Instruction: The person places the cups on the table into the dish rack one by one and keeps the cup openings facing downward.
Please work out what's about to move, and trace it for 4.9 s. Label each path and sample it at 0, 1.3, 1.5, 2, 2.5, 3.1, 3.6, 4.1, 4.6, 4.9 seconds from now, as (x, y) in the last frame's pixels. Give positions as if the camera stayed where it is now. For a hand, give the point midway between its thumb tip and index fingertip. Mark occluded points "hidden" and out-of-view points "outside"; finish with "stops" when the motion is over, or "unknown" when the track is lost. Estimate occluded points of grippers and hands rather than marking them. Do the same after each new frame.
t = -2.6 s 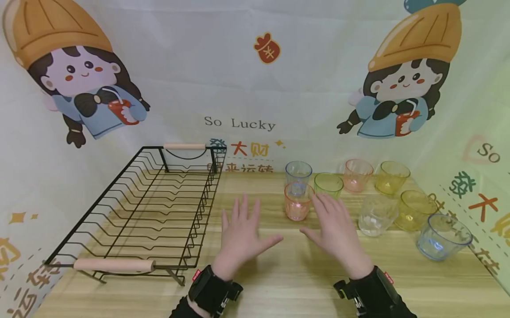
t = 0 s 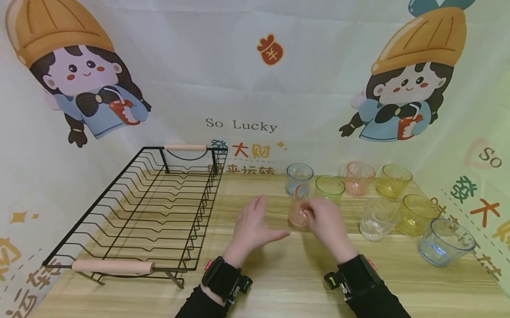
pink glass cup: (302, 208) (300, 188) (299, 187) (296, 188) (295, 190) (293, 195) (288, 188) (284, 182) (275, 181) (265, 177)
left hand: (269, 209) (271, 192) (271, 190) (272, 189) (276, 190) (274, 193) (266, 187) (261, 181) (253, 177) (246, 171)
right hand: (293, 205) (301, 195) (300, 195) (299, 197) (300, 199) (305, 199) (310, 198) (308, 199) (306, 202) (305, 205)

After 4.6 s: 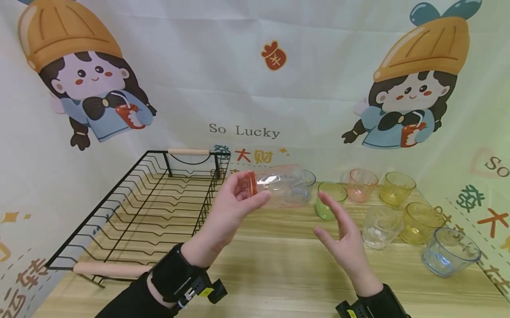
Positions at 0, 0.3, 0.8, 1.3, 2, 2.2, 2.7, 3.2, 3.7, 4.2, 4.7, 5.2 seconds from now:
pink glass cup: (277, 185) (266, 181) (247, 173) (225, 164) (199, 163) (194, 163) (181, 164) (172, 161) (168, 162) stops
left hand: (255, 182) (247, 176) (230, 167) (210, 156) (188, 154) (186, 155) (178, 156) (165, 155) (164, 155) (165, 159) stops
right hand: (308, 208) (307, 211) (308, 214) (306, 220) (306, 227) (306, 227) (307, 227) (307, 226) (308, 224) (311, 223) unknown

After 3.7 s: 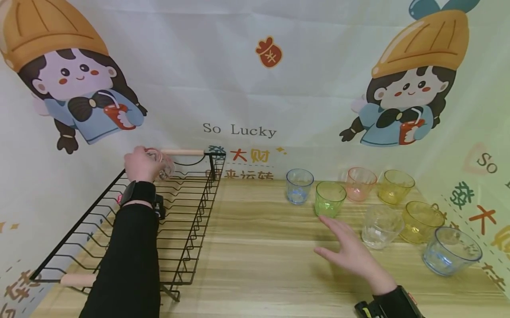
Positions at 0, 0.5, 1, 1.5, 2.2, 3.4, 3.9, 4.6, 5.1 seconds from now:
left hand: (157, 156) (158, 161) (155, 164) (155, 162) (155, 163) (176, 164) (184, 160) (193, 163) (201, 168)

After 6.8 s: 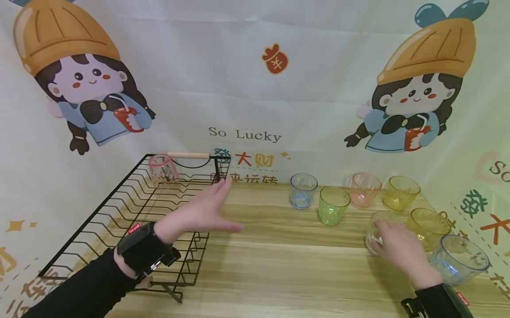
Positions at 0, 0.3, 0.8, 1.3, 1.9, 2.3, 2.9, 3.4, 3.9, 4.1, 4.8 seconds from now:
clear glass cup: (384, 232) (384, 233) (372, 233) (360, 226) (344, 223) (333, 215) (325, 209) (319, 200) (318, 194) (315, 193) (309, 191)
right hand: (359, 229) (363, 231) (354, 230) (344, 226) (330, 222) (322, 219) (315, 213) (314, 205) (313, 198) (312, 197) (307, 193)

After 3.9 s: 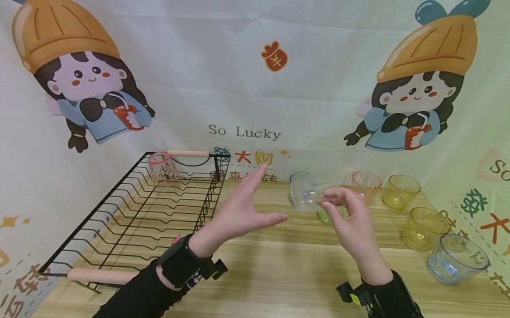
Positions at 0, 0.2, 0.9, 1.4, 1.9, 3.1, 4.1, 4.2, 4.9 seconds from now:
clear glass cup: (315, 192) (313, 191) (307, 188) (302, 186) (297, 188) (293, 186) (291, 190) (290, 190) (281, 189)
right hand: (312, 196) (311, 195) (306, 192) (301, 191) (299, 193) (299, 192) (301, 194) (301, 194) (308, 199)

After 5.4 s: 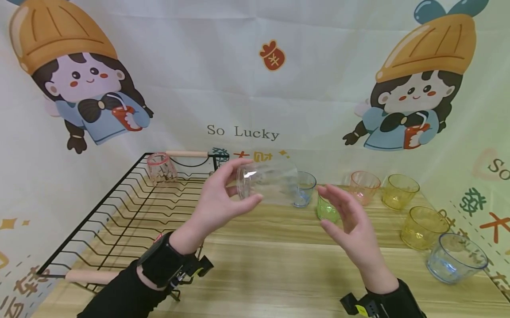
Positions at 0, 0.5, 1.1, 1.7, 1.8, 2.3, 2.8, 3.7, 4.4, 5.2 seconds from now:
clear glass cup: (268, 183) (258, 172) (245, 165) (236, 162) (234, 162) (225, 162) (213, 159) (200, 159) (193, 156) (191, 163)
left hand: (251, 178) (242, 170) (232, 163) (223, 157) (222, 156) (216, 156) (206, 153) (194, 153) (188, 150) (184, 154)
right hand: (313, 201) (316, 202) (322, 203) (327, 205) (328, 205) (329, 207) (332, 208) (336, 210) (342, 214) (353, 217)

